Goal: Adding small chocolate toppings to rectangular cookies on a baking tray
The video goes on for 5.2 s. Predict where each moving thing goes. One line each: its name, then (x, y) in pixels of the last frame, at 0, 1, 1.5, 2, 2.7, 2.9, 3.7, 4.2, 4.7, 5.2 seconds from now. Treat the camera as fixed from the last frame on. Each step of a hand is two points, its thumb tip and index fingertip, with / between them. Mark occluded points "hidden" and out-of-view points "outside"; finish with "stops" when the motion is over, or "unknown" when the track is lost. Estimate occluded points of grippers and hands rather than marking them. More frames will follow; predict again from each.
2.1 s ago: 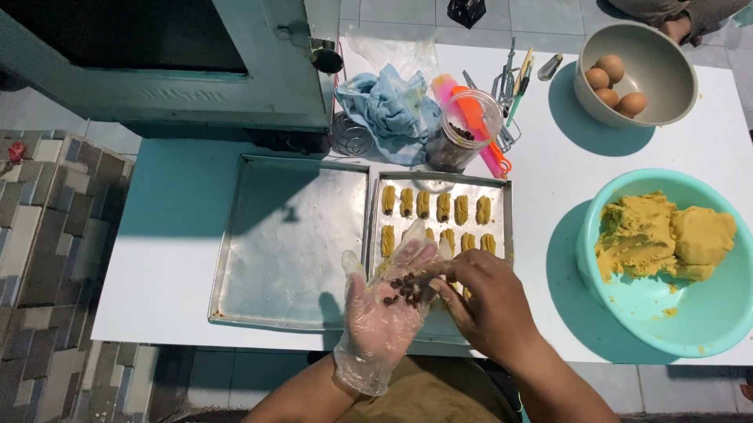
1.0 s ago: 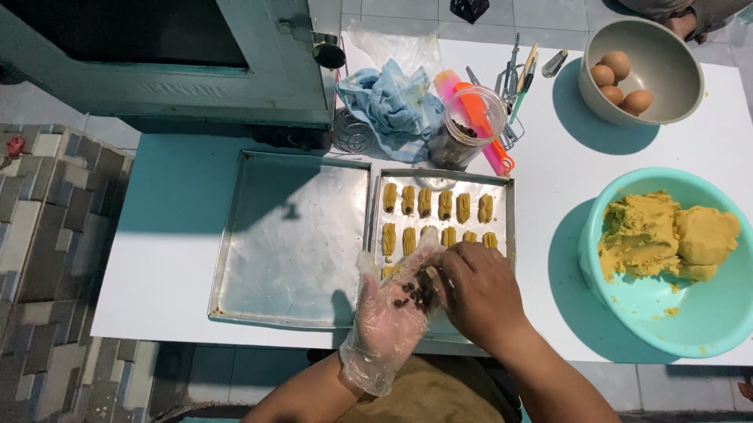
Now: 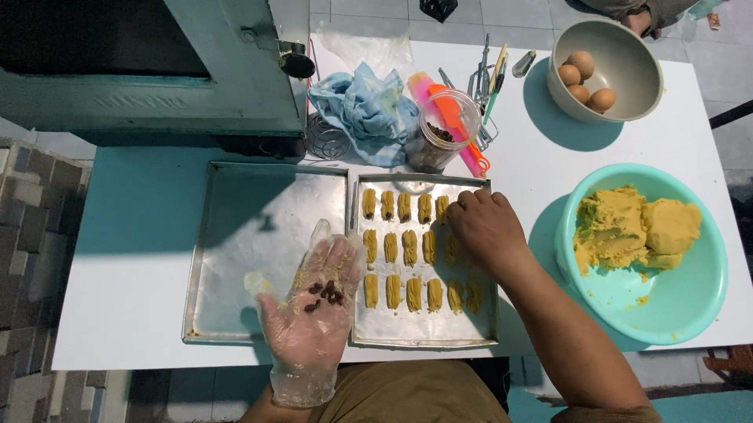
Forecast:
handful of chocolate chips: (326, 294) (324, 293) (322, 295) (321, 295) (321, 295) (321, 295) (322, 295) (318, 295) (367, 299) (371, 314)
left hand: (262, 294)/(326, 244) (260, 293)/(324, 245) (258, 294)/(321, 247) (258, 294)/(321, 247) (258, 295)/(321, 248) (258, 295)/(321, 248) (257, 295)/(321, 246) (255, 296)/(318, 248) (311, 282)/(383, 246) (309, 297)/(387, 256)
right hand: (460, 223)/(458, 216) (457, 220)/(453, 204) (452, 219)/(451, 211) (451, 225)/(451, 217) (453, 223)/(451, 214) (449, 223)/(449, 214) (462, 205)/(465, 209) (460, 202)/(464, 204) (391, 280)/(394, 267) (421, 292)/(405, 257)

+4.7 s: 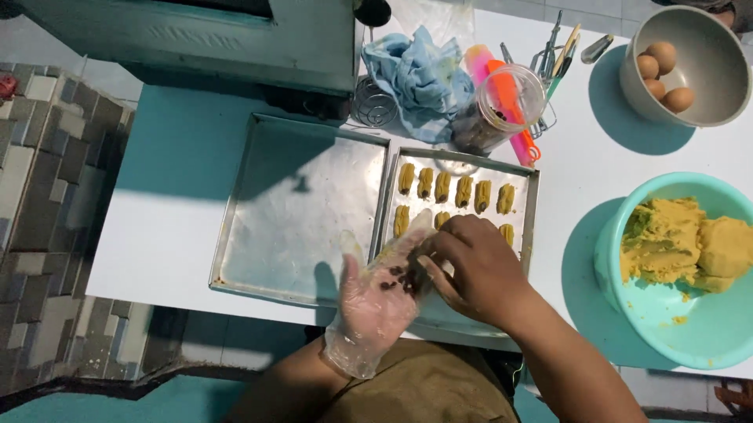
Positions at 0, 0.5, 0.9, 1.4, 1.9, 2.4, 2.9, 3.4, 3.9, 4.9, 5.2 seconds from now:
handful of chocolate chips: (401, 278) (404, 294) (409, 291) (418, 296) (422, 311) (362, 298) (350, 288) (355, 288) (366, 287) (396, 302) (355, 295)
left hand: (347, 252)/(423, 226) (345, 267)/(426, 237) (353, 268)/(433, 244) (368, 275)/(450, 258) (360, 280)/(442, 258) (292, 283)/(375, 249) (280, 276)/(359, 241) (286, 276)/(364, 241) (299, 272)/(378, 239) (332, 280)/(414, 248) (286, 280)/(358, 246)
right hand: (426, 262)/(430, 250) (453, 279)/(443, 242) (426, 310)/(421, 303) (416, 320)/(418, 302) (442, 299)/(441, 294) (514, 215)/(515, 215) (511, 213)/(515, 208) (512, 211)/(531, 222) (495, 239)/(500, 235) (418, 300)/(424, 288) (442, 259)/(442, 253)

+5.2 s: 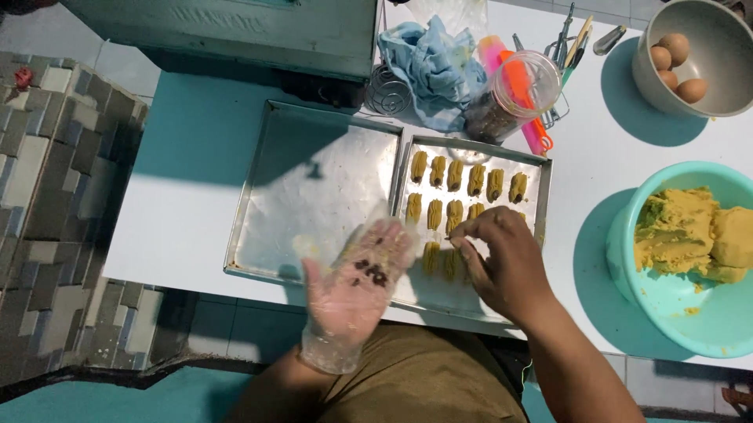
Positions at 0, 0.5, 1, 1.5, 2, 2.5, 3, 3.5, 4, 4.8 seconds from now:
handful of chocolate chips: (371, 271) (322, 257) (319, 253) (324, 255) (377, 268) (415, 279) (415, 277) (367, 267) (328, 251) (327, 250)
chocolate chip: (449, 237) (435, 232) (422, 227) (410, 222) stops
left hand: (303, 255)/(375, 223) (251, 254)/(325, 210) (251, 250)/(323, 207) (257, 249)/(328, 209) (314, 246)/(389, 218) (361, 258)/(441, 237) (359, 264)/(440, 242) (294, 248)/(374, 215) (253, 248)/(329, 206) (254, 248)/(329, 205)
right hand: (455, 241)/(456, 236) (437, 231)/(425, 215) (434, 225)/(433, 211) (426, 221)/(433, 210) (435, 262)/(436, 246) (415, 288)/(423, 274) (420, 283)/(429, 273) (446, 232)/(445, 230) (435, 229)/(438, 228) (436, 228)/(448, 223)

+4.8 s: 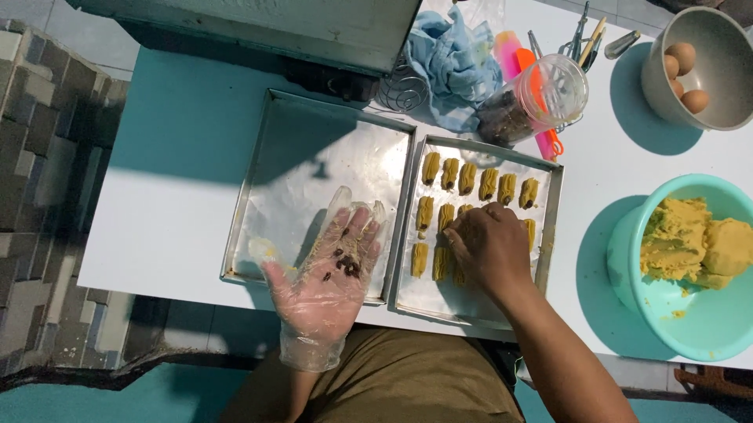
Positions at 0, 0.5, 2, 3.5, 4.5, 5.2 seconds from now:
handful of chocolate chips: (346, 263) (352, 266) (376, 277) (452, 302) (456, 305) (447, 293)
left hand: (266, 261)/(347, 213) (271, 263)/(353, 215) (295, 272)/(376, 225) (384, 278)/(462, 238) (389, 276)/(471, 247) (383, 280)/(464, 248)
right hand: (448, 233)/(460, 228) (456, 246)/(443, 236) (701, 294)/(701, 268) (463, 313)/(474, 303) (474, 287)/(474, 274) (444, 310)/(460, 305)

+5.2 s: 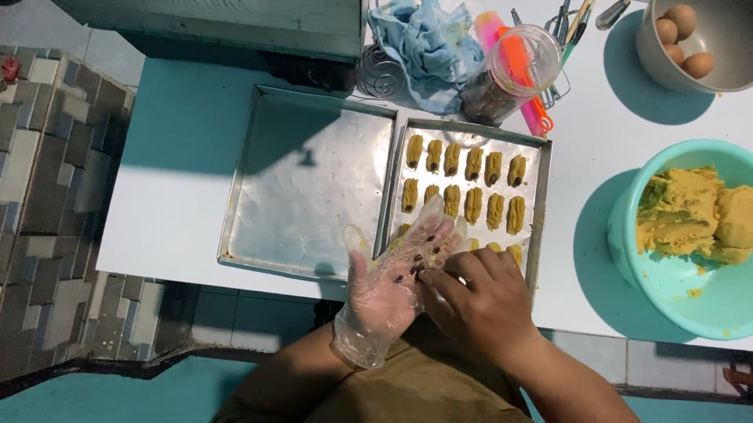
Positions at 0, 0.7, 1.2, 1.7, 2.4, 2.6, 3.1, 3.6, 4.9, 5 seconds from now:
handful of chocolate chips: (416, 264) (365, 247) (339, 240) (343, 238) (361, 247) (390, 259) (428, 272) (432, 279) (361, 250) (360, 251)
chocolate chip: hidden (467, 225) (459, 220) stops
left hand: (349, 251)/(437, 222) (286, 243)/(361, 193) (260, 238)/(335, 191) (263, 234)/(339, 191) (283, 241)/(363, 197) (318, 244)/(397, 211) (360, 257)/(448, 229) (370, 258)/(457, 234) (283, 247)/(364, 206) (284, 247)/(364, 206)
right hand: (417, 283)/(432, 277) (474, 227)/(475, 223) (468, 220)/(470, 219) (460, 216)/(464, 216) (484, 223)/(492, 225) (475, 248)/(478, 241) (450, 281)/(445, 266) (446, 278)/(449, 268) (483, 230)/(489, 213) (479, 229)/(485, 213)

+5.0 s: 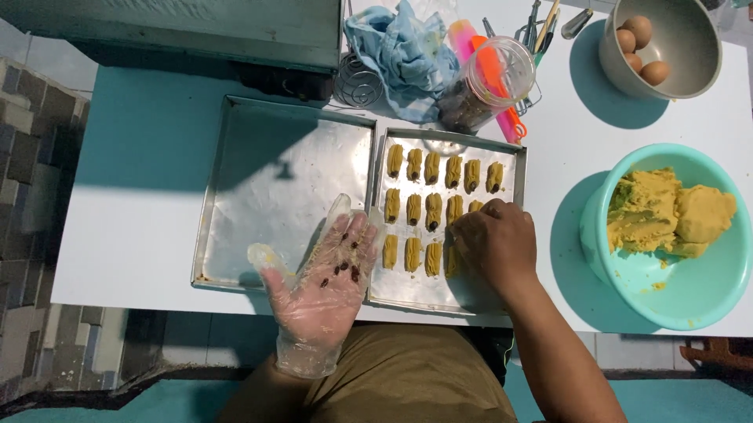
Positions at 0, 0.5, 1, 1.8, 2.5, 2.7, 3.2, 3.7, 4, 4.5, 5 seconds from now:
handful of chocolate chips: (345, 267) (349, 270) (355, 279) (369, 284) (418, 285) (421, 280) (408, 277) (383, 270) (369, 270) (369, 273) (400, 282)
chocolate chip: hidden hidden hidden hidden hidden hidden (495, 239) (477, 231) stops
left hand: (264, 268)/(347, 220) (268, 271)/(350, 221) (277, 281)/(357, 231) (291, 281)/(372, 233) (352, 272)/(436, 235) (354, 268)/(435, 235) (339, 261)/(419, 224) (306, 262)/(387, 220) (293, 267)/(372, 221) (292, 269)/(372, 224) (327, 271)/(411, 229)
right hand: (459, 234)/(464, 218) (485, 254)/(474, 231) (463, 255)/(460, 229) (490, 260)/(472, 234) (428, 290)/(437, 285) (424, 288)/(430, 283) (499, 244)/(500, 244) (489, 243)/(489, 228) (484, 236)/(487, 227) (480, 232)/(490, 229) (476, 276)/(477, 262)

